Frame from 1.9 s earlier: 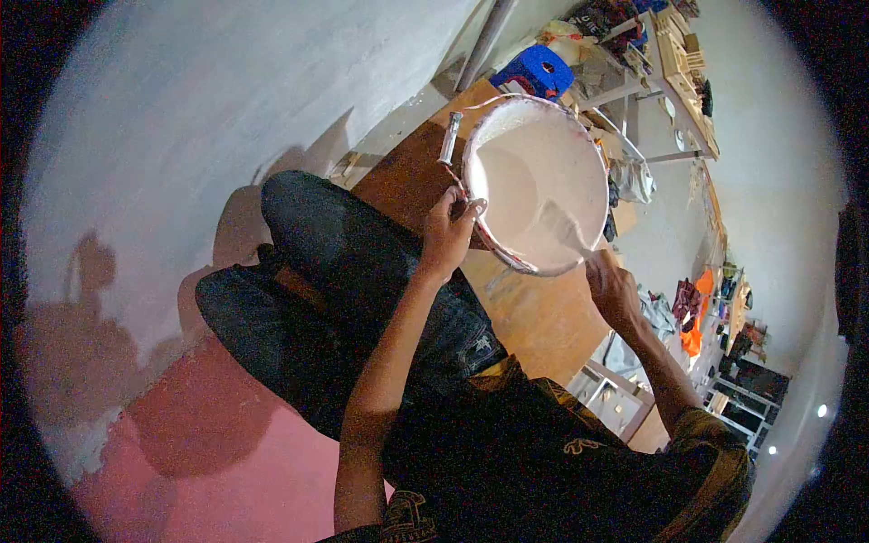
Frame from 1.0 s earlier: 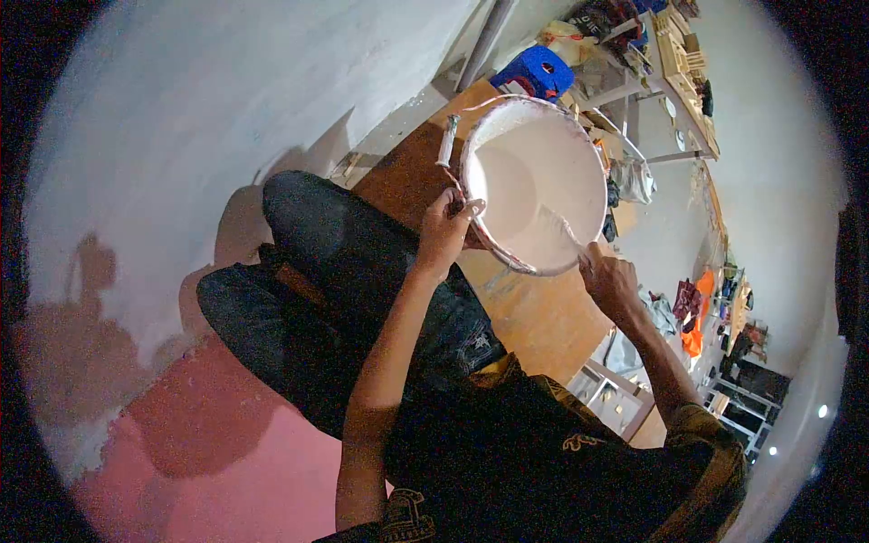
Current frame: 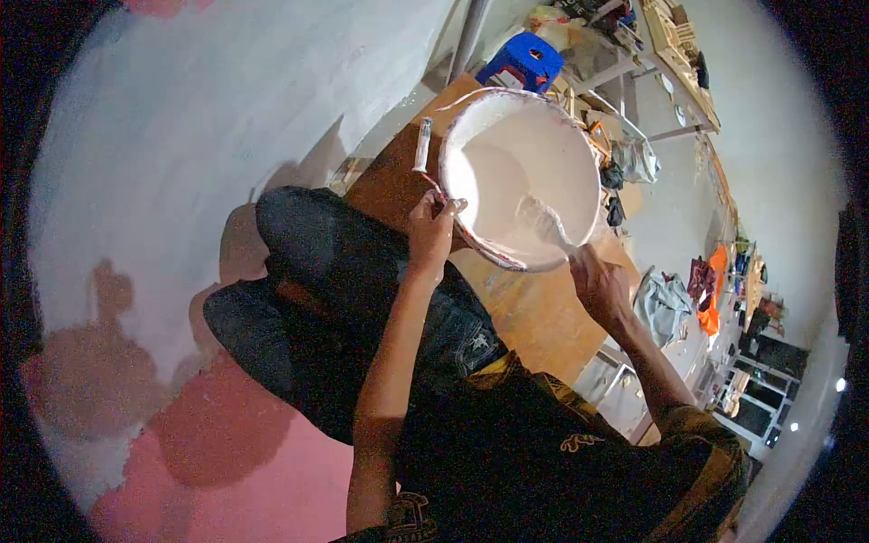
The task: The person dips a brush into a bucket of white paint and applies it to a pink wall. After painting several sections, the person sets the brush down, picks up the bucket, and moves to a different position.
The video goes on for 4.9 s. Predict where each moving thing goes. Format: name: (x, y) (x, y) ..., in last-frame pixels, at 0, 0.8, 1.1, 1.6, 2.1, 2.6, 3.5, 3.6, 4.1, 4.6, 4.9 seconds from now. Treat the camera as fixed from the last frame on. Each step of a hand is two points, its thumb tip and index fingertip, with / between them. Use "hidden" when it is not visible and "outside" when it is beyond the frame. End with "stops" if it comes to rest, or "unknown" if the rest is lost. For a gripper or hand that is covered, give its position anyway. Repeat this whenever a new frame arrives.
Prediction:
paint-covered flat paintbrush: (549, 227) (550, 222) (555, 221) (570, 228) (564, 225) (579, 229) (592, 224) (561, 236) (581, 219) (575, 211) (555, 229)
right hand: (575, 261)/(578, 253) (570, 265)/(577, 243) (571, 269)/(572, 245) (583, 271)/(591, 262) (573, 274)/(582, 261) (583, 276)/(590, 264) (591, 276)/(596, 268) (573, 283)/(577, 273) (582, 270)/(589, 255) (585, 263)/(593, 254) (572, 272)/(578, 267)

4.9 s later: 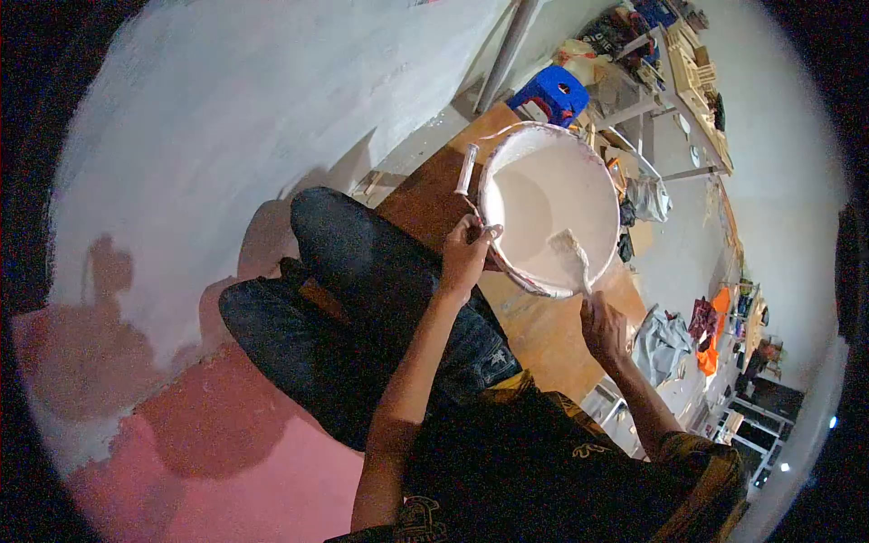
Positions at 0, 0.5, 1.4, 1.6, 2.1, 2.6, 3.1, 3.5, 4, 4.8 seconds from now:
paint-covered flat paintbrush: (574, 262) (610, 244) (568, 259) (570, 259) (565, 269) (580, 249) (573, 161) (153, 179) hidden (79, 448)
white paint bucket: (549, 210) (548, 212) (540, 212) (544, 213) (543, 213) (558, 220) (545, 239) stops
left hand: (497, 225)/(490, 227) (497, 226)/(492, 227) (493, 229)/(485, 230) (496, 228)/(491, 230) (495, 228)/(486, 231) (497, 233)/(489, 236) (307, 219)/(311, 209) (177, 347)/(178, 333) (206, 417)/(205, 404) (196, 389)/(195, 379)
right hand: (587, 303)/(592, 299) (608, 291)/(613, 287) (585, 304)/(592, 298) (588, 300)/(595, 299) (582, 313)/(588, 310) (602, 294)/(590, 300) (572, 216)/(556, 198) (198, 252)/(206, 217) (77, 455)/(85, 459) (98, 449)/(102, 449)

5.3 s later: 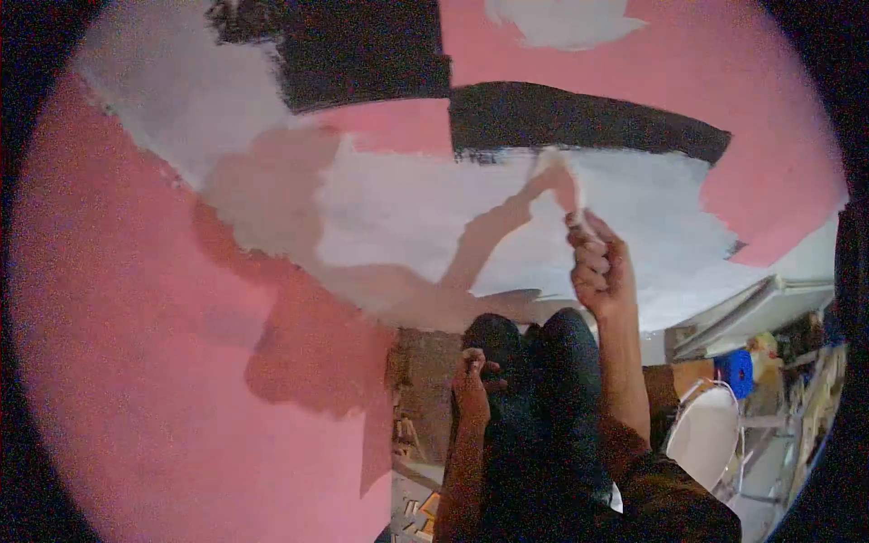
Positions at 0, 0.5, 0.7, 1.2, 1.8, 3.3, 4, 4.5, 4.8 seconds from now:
paint-covered flat paintbrush: (570, 194) (436, 191) (331, 225) (692, 236) (377, 243) (679, 259) (435, 273) (657, 260) (462, 235)
left hand: (478, 359)/(483, 356) (521, 361)/(524, 356) (516, 359)/(519, 353) (544, 362)/(545, 357) (535, 366)/(537, 360) (543, 363)/(545, 356) stops
right hand: (595, 216)/(582, 222) (437, 214)/(430, 233) (355, 237)/(355, 252) (696, 254)/(691, 265) (411, 257)/(408, 273) (681, 273)/(673, 279) (447, 319)/(445, 305) (649, 277)/(637, 276) (451, 255)/(431, 277)

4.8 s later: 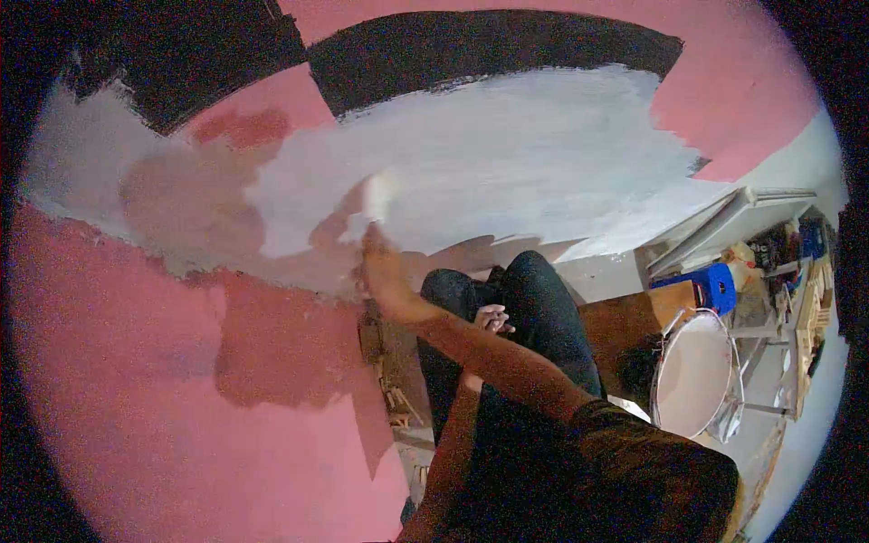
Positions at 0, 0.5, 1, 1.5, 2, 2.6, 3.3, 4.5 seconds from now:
paint-covered flat paintbrush: (377, 204) (527, 215) (355, 249) (581, 167) (444, 267) (709, 345) (693, 391) (689, 369)
left hand: (498, 314)/(504, 304) (504, 316)/(505, 307) (488, 313)/(497, 306) (509, 318)/(508, 309) (493, 312)/(498, 306) (630, 347)/(630, 332) (662, 365)/(661, 350) (661, 364)/(659, 350)
right hand: (369, 230)/(356, 257) (534, 242)/(526, 259) (384, 294)/(375, 270) (562, 192)/(551, 200) (452, 296)/(447, 306) (702, 377)/(694, 379) (701, 403)/(702, 403) (705, 381)/(698, 391)

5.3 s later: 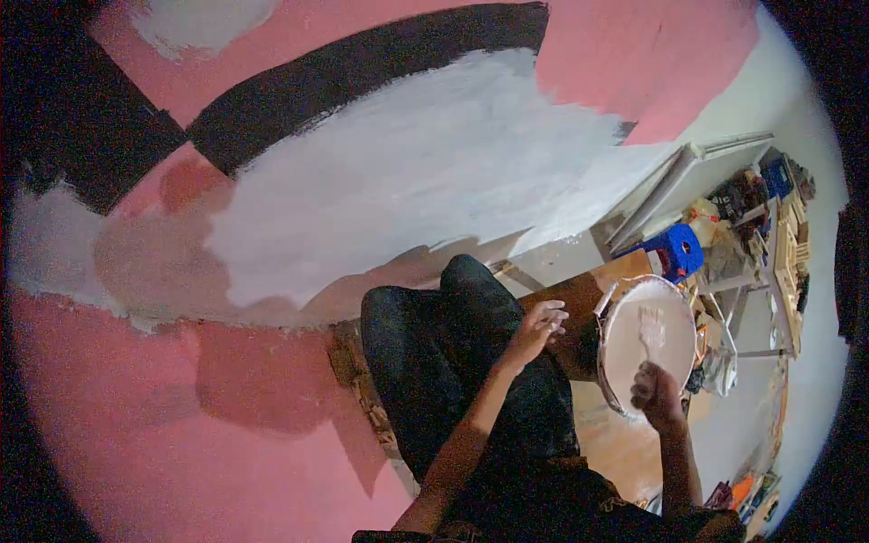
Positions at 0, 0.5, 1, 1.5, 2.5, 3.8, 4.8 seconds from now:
paint-covered flat paintbrush: (652, 337) (643, 364) (682, 343) (679, 258) (251, 199) (267, 219) (324, 195)
left hand: (559, 317)/(563, 306) (532, 303)/(538, 299) (473, 282)/(480, 268) (400, 73)/(398, 52) unknown
right hand: (655, 364)/(644, 372) (644, 378)/(639, 382) (681, 371)/(671, 378) (686, 287)/(678, 282) (284, 235)/(295, 251) (283, 253)/(282, 272) (322, 225)/(320, 249)

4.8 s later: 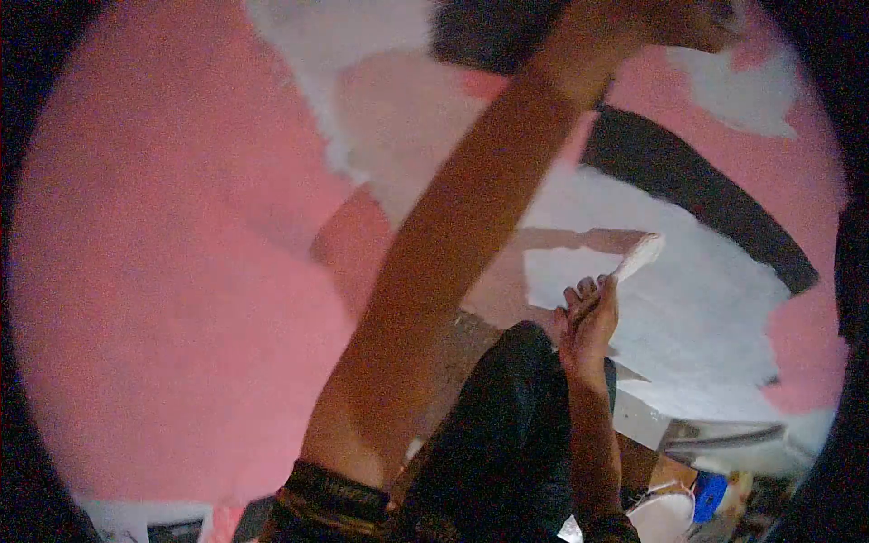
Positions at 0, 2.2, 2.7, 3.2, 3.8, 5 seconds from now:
paint-covered flat paintbrush: (634, 261) hidden (586, 239) (643, 265) (654, 258) (575, 213)

